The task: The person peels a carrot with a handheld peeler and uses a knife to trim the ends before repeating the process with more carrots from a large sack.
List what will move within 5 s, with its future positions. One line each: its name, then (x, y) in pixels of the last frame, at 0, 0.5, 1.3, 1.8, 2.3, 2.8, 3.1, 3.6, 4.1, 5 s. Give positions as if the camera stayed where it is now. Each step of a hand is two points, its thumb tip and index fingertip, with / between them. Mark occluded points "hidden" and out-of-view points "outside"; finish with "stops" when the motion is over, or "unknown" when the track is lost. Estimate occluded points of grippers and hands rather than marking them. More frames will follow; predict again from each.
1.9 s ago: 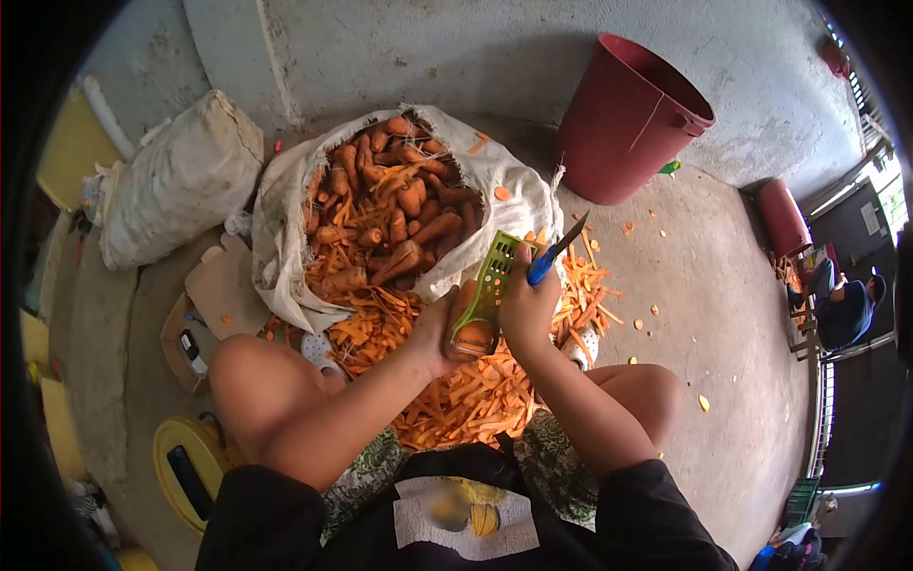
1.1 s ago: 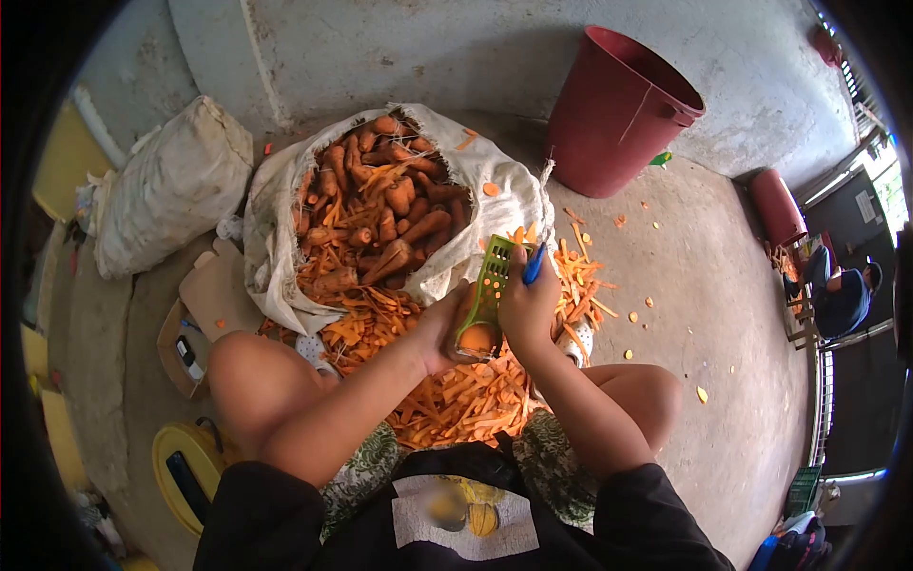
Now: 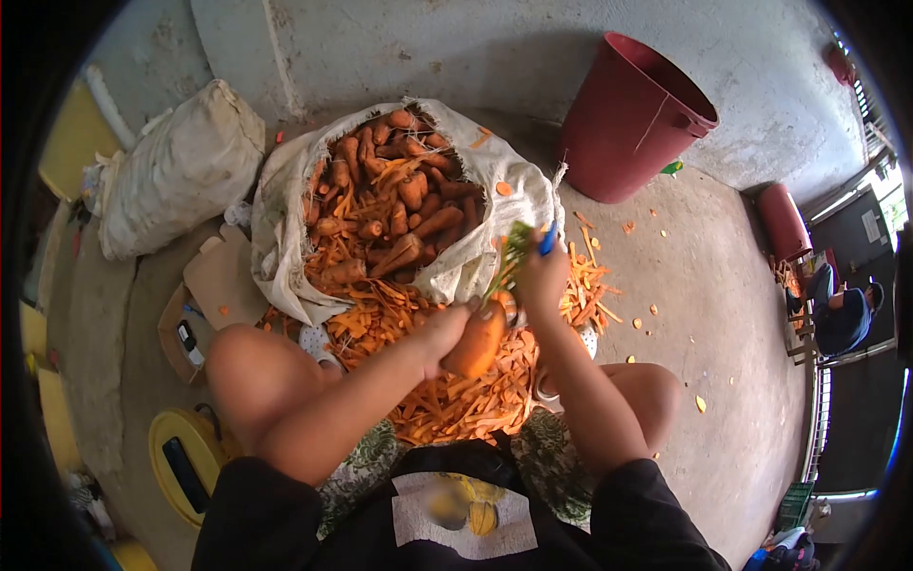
green handheld peeler: (511, 263) (484, 283) (478, 284) (555, 239) (476, 284) (536, 241) (480, 285) (555, 239) (482, 276) (504, 257)
blue-handled knife: (551, 236) (541, 243) (527, 247) (605, 218) (524, 244) (595, 216) (534, 249) (599, 225) (541, 240) (564, 223)
thick carrot: (476, 340) (468, 323) (469, 321) (475, 319) (468, 320) (472, 321) (471, 323) (497, 346) (463, 311) (457, 300)
left hand: (476, 298)/(498, 322) (465, 283)/(489, 295) (468, 268)/(496, 280) (471, 278)/(501, 299) (460, 275)/(486, 279) (469, 284)/(496, 298) (465, 277)/(490, 285) (487, 299)/(513, 324) (454, 276)/(482, 281) (443, 264)/(472, 272)
right hand: (535, 232)/(528, 242) (514, 235)/(510, 258) (505, 237)/(504, 253) (583, 213)/(572, 229) (503, 239)/(504, 257) (571, 210)/(557, 227) (509, 240)/(511, 261) (583, 218)/(574, 234) (504, 237)/(499, 248) (534, 219)/(526, 237)

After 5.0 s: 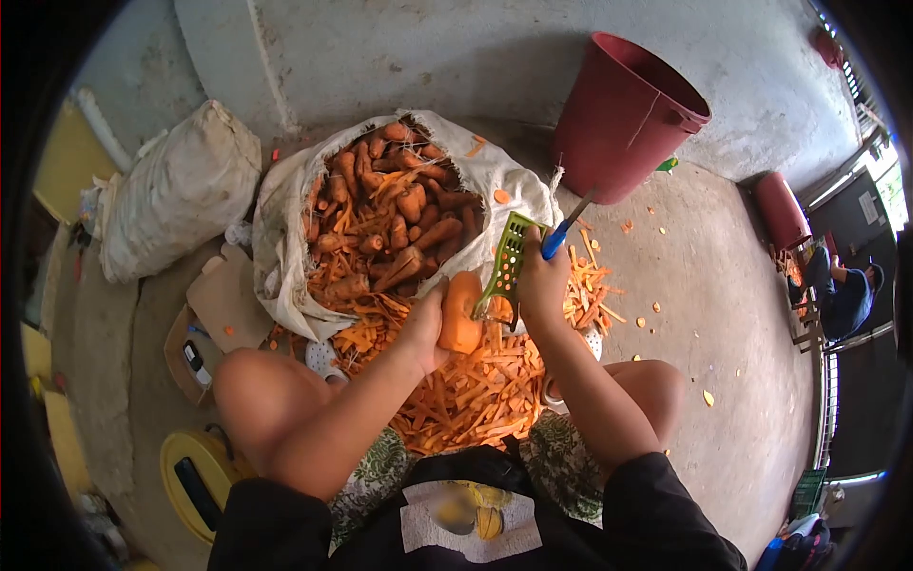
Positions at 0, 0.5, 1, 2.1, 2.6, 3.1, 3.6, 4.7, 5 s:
green handheld peeler: (505, 268) (482, 292) (535, 245) (546, 254) (502, 337) (498, 337) (487, 385) (499, 353) (511, 351)
blue-handled knife: (562, 231) (525, 256) (589, 220) (592, 220) (481, 286) (480, 288) hidden (482, 298) (504, 293)
thick carrot: (461, 313) (472, 325) (471, 332) (473, 332) (444, 286) (453, 294) (497, 340) (454, 287) (464, 321)
left hand: (446, 278)/(474, 284) (459, 286)/(487, 295) (457, 292)/(484, 310) (474, 296)/(489, 305) (457, 308)/(442, 275) (459, 315)/(445, 283) (508, 360)/(514, 315) (456, 301)/(442, 264) (465, 324)/(458, 282)
right hand: (533, 229)/(525, 247) (506, 248)/(507, 264) (564, 217)/(553, 233) (569, 217)/(562, 235) (495, 302)/(502, 299) (491, 305)/(493, 304) (486, 320)/(471, 294) (490, 316)/(504, 315) (499, 303)/(506, 308)

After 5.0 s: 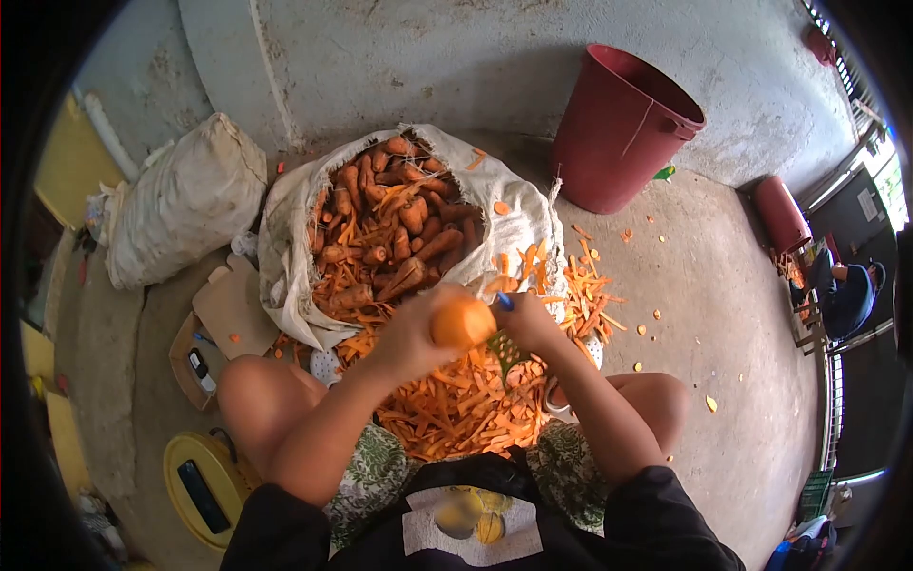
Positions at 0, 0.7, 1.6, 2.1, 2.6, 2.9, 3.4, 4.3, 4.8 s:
green handheld peeler: (509, 354) (492, 361) (512, 328) (482, 377) (694, 94) (640, 180) (597, 259) (614, 285) (606, 269)
blue-handled knife: (502, 298) (487, 304) (521, 278) (483, 323) (735, 113) (687, 150) (607, 222) (613, 254) (609, 235)
thick carrot: (462, 323) (439, 288) (461, 321) (442, 344) (669, 62) hidden hidden hidden hidden
tapered carrot: (375, 256) (375, 256) (375, 256) (375, 256) (375, 256) (375, 256) (375, 256) (376, 242) (397, 179)
left hand: (464, 326)/(456, 285) (446, 305)/(431, 263) (453, 340)/(460, 296) (452, 367)/(438, 325) (409, 356)/(396, 328) (399, 339)/(387, 322) (387, 337)/(381, 342) (377, 256)/(377, 240) (382, 187)/(404, 184)
right hand: (498, 308)/(504, 313) (487, 322)/(495, 322) (505, 295)/(504, 304) (467, 338)/(456, 348) (723, 91)/(710, 84) (659, 142)/(640, 139) (596, 228)/(602, 235) (606, 260)/(611, 266) (600, 239)/(605, 244)

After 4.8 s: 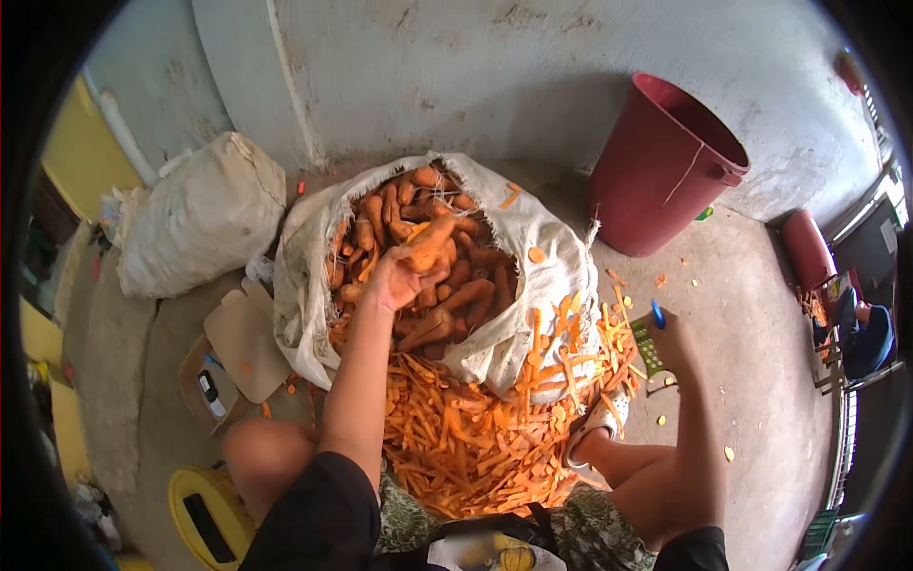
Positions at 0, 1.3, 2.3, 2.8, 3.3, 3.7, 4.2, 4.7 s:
green handheld peeler: (651, 351) (579, 349) (569, 383) (636, 326) (558, 375) (558, 390) (631, 324) (547, 389)
blue-handled knife: (658, 313) (632, 316) (641, 346) (693, 314) (613, 344) (628, 350) (690, 312) (605, 354)
tapered carrot: (427, 244) (554, 509) (532, 483) (560, 518) (542, 495) (530, 494) (545, 516) (533, 495)
left hand: (408, 247)/(434, 243) (534, 418)/(558, 432) (515, 389)/(540, 398) (542, 429)/(560, 440) (530, 408)/(549, 422) (523, 397)/(545, 409) (543, 425)/(554, 447) (531, 401)/(552, 414)
right hand: (649, 319)/(652, 321) (610, 319)/(602, 326) (606, 339)/(594, 356) (670, 304)/(651, 313) (596, 336)/(583, 344) (595, 345)/(579, 361) (666, 306)/(648, 318) (590, 342)/(583, 359)

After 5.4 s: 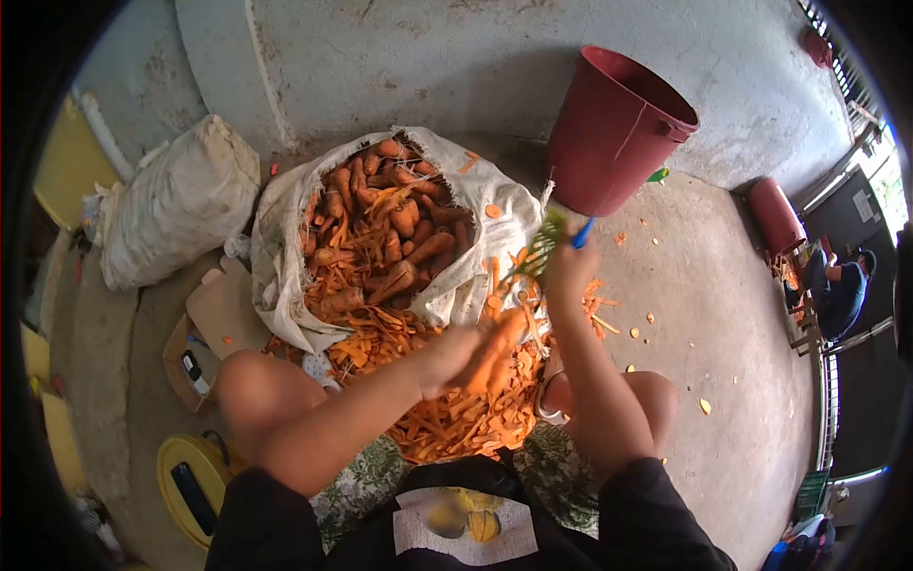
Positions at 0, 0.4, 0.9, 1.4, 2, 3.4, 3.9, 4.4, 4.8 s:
green handheld peeler: (538, 254) (489, 296) (545, 254) (521, 266) (500, 280) (509, 265) (516, 321) (519, 339) (492, 348)
blue-handled knife: (583, 233) (548, 255) (607, 228) (569, 238) (547, 249) (557, 233) (514, 263) (504, 280) (495, 259)
tapered carrot: (492, 353) (480, 343) (481, 339) (485, 341) (481, 351) (478, 341) (452, 287) (466, 321) (475, 291)
left hand: (500, 324)/(516, 343) (476, 299)/(502, 314) (487, 294)/(513, 310) (484, 305)/(507, 318) (479, 309)/(504, 323) (477, 311)/(498, 325) (465, 303)/(449, 286) (481, 329)/(482, 299) (489, 314)/(486, 282)
right hand: (568, 221)/(559, 237) (519, 248)/(510, 268) (578, 222)/(567, 244) (550, 231)/(543, 248) (523, 240)/(516, 258) (537, 229)/(531, 243) (502, 276)/(506, 283) (496, 298)/(502, 302) (472, 292)/(459, 276)

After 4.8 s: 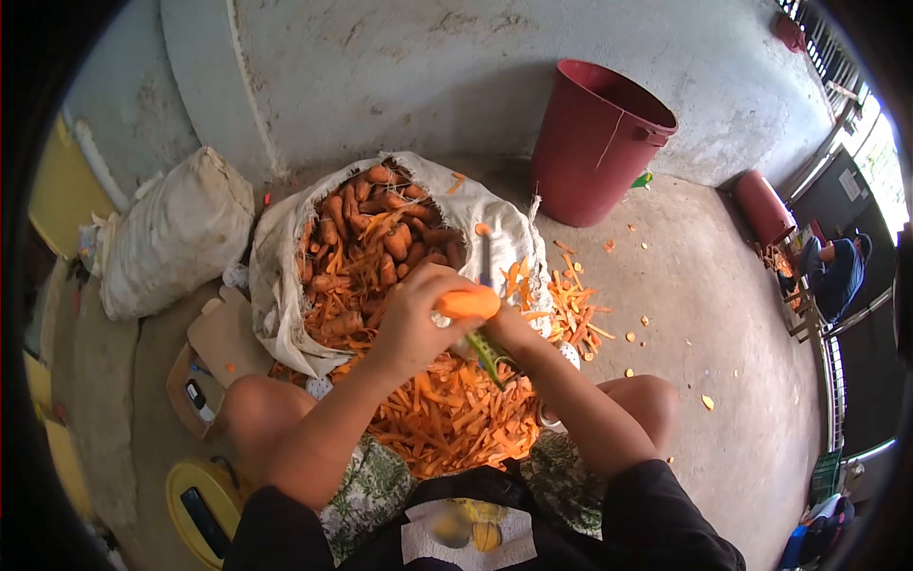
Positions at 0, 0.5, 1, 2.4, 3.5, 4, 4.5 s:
green handheld peeler: (488, 358) (498, 347) (502, 354) (644, 161) (527, 322) (545, 322) (558, 314)
blue-handled knife: (485, 274) (484, 289) (482, 308) (657, 120) (520, 290) (525, 291) (539, 277)
tapered carrot: (466, 304) (454, 302) (452, 301) (629, 114) hidden hidden hidden
left hand: (481, 324)/(476, 296) (463, 329)/(459, 300) (456, 330)/(463, 303) (417, 328)/(411, 281) (377, 326)/(367, 323) (386, 275)/(378, 279) (388, 250)/(395, 261)
right hand: (465, 306)/(452, 293) (492, 308)/(493, 302) (496, 322)/(495, 314) (639, 144)/(636, 147) (519, 297)/(524, 298) (528, 301)/(539, 304) (539, 289)/(548, 293)

